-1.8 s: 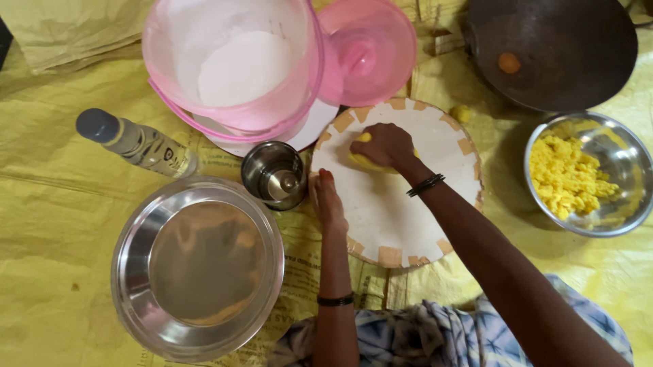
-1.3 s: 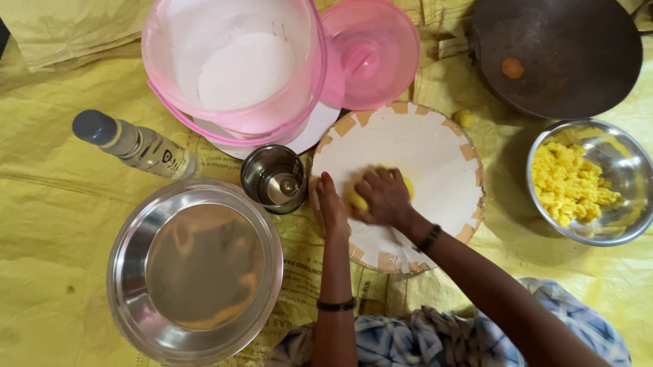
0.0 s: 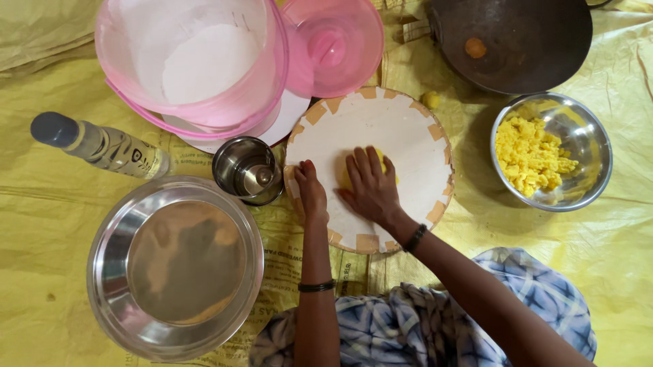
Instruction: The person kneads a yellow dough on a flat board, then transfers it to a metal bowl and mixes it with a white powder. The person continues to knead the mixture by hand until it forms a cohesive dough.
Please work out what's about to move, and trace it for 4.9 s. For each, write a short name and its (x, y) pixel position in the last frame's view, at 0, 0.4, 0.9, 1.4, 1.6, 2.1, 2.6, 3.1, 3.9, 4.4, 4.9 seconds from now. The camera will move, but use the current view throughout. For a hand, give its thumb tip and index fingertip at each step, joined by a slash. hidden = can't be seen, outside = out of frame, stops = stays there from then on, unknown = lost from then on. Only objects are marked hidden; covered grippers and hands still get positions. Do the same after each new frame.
smooth yellow dough lump: (367, 171) (365, 158) (364, 156) (370, 174) (377, 187) (374, 168) (385, 174) (380, 164) (386, 186) (381, 152) (390, 168)
left hand: (306, 161)/(301, 163) (309, 162)/(300, 164) (313, 162)/(297, 164) (364, 172)/(350, 151) (391, 202)/(369, 173) (376, 131)/(351, 106) (399, 193)/(371, 159) (390, 137)/(366, 107) (411, 232)/(382, 190) (396, 130)/(368, 100) (373, 161)/(352, 135)
right hand: (338, 191)/(352, 156) (331, 178)/(342, 144) (332, 166)/(344, 149) (364, 167)/(367, 156) (376, 198)/(376, 172) (364, 133)/(367, 106) (382, 185)/(385, 156) (372, 139)/(374, 111) (390, 223)/(388, 194) (375, 129)/(373, 105) (418, 145)/(410, 132)

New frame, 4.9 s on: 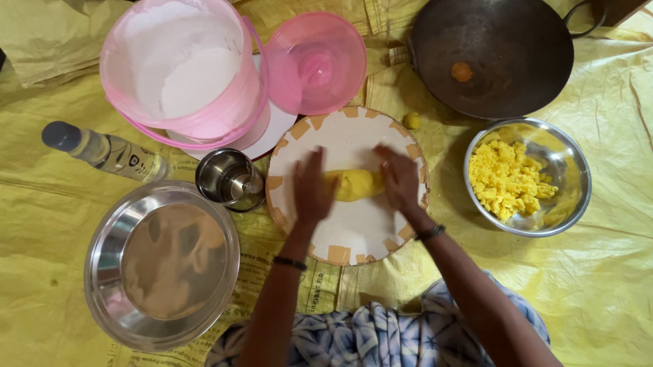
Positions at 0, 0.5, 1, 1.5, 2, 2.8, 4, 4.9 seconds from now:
smooth yellow dough lump: (354, 185) (349, 190) (350, 179) (349, 185) (347, 195) (345, 189) (354, 195) (333, 181)
left hand: (337, 177)/(319, 151) (345, 191)/(341, 170) (370, 170)/(339, 141) (367, 194)/(332, 157) (371, 229)/(338, 189) (366, 224)/(341, 182) (310, 175)/(293, 159) (303, 163)/(299, 154)
right hand: (381, 164)/(376, 150) (360, 183)/(352, 168) (346, 160)/(343, 141) (341, 178)/(338, 155) (346, 219)/(345, 191) (349, 224)/(344, 186) (309, 210)/(313, 194) (327, 152)/(332, 134)

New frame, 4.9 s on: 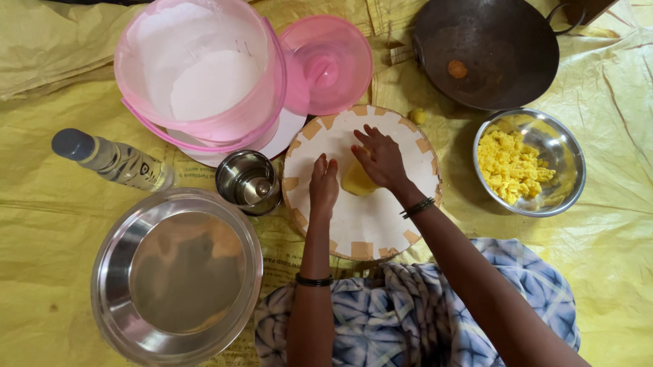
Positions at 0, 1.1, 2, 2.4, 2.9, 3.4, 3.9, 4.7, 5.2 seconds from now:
smooth yellow dough lump: (362, 176) (379, 143) (367, 173) (354, 163) (384, 139) (365, 167) (373, 193) (369, 145) (355, 169)
left hand: (333, 161)/(325, 154) (329, 161)/(325, 157) (329, 159)/(324, 154) (328, 162)/(310, 163) (332, 162)/(306, 169) stops
right hand: (356, 149)/(358, 132) (381, 124)/(376, 123) (345, 192)/(351, 165) (338, 161)/(343, 154) (382, 153)/(392, 129) (340, 145)/(350, 130) (346, 222)/(353, 192) (351, 162)/(361, 132) (333, 166)/(332, 144)

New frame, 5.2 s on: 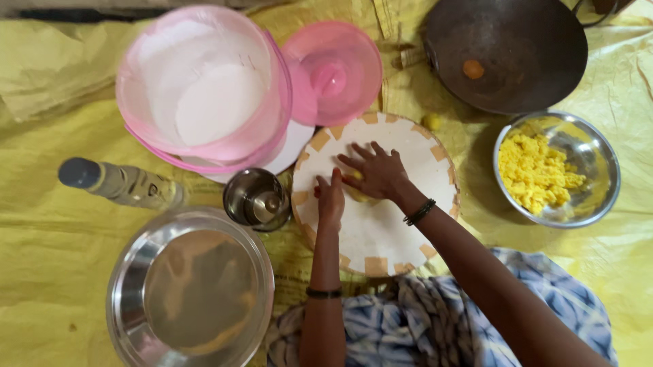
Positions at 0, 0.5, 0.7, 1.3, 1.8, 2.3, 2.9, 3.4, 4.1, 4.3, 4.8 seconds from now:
smooth yellow dough lump: (367, 183) (379, 195) (371, 187) (390, 183) (387, 202) (378, 183) (374, 164) (382, 194) (381, 155) (381, 163) (369, 177)
right hand: (344, 181)/(343, 156) (355, 215)/(357, 191) (353, 195)/(357, 172) (369, 156)/(382, 138) (362, 222)/(366, 189) (361, 175)/(366, 173) (377, 168)/(370, 164) (360, 201)/(359, 175) (357, 139)/(366, 140) (356, 192)/(364, 157) (342, 185)/(341, 156)

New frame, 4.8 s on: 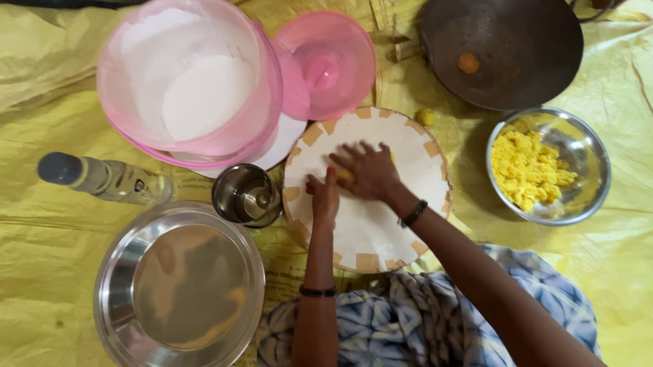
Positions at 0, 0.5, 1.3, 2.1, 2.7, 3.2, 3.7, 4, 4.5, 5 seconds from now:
smooth yellow dough lump: (363, 173) (372, 180) (382, 182) (381, 189) (381, 149) (367, 163) (374, 172) (365, 162) (375, 139) (319, 153)
left hand: (329, 170)/(308, 179) (329, 169)/(308, 177) (338, 169)/(313, 176) (332, 171)/(311, 177) (333, 167)/(311, 174) (327, 165)/(311, 173) (324, 165)/(310, 174) (323, 164)/(308, 172) (312, 164)/(301, 166) (304, 167)/(284, 159)
right hand: (336, 181)/(335, 151) (344, 196)/(345, 176) (360, 173)/(366, 158) (352, 194)/(356, 176) (368, 179)/(387, 142) (354, 104)/(352, 91) (370, 160)/(367, 135) (343, 185)/(353, 147) (353, 133)/(367, 115) (326, 161)/(321, 125)

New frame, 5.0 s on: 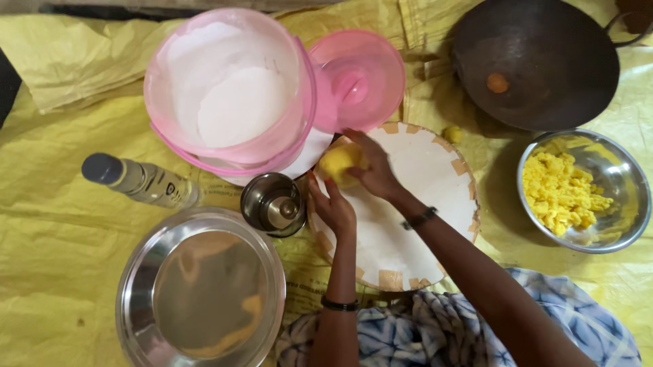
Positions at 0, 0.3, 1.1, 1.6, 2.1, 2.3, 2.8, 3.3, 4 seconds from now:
steel mixing bowl: (584, 192) (584, 192) (584, 192) (591, 178) (557, 209) (495, 220) (423, 225) (421, 227) (416, 224)
crumbly yellow dough mixture: (561, 193) (561, 193) (561, 193) (567, 179) (536, 211) (477, 223) (409, 227) (397, 216) (401, 225)
left hand: (328, 177)/(308, 168) (366, 179)/(343, 162) (425, 220)/(409, 187) (428, 238)/(413, 209) (407, 241)/(393, 223) (393, 239)/(383, 224) (370, 243)/(342, 224) (361, 235)/(342, 215) (354, 228)/(338, 208)
right hand: (349, 172)/(346, 137) (448, 194)/(436, 179) (521, 200)/(545, 176) (532, 198)/(531, 196) (519, 234)/(520, 235) (476, 270)/(465, 263) (438, 269)/(428, 247) (399, 232)/(441, 187) (375, 261)/(365, 229)

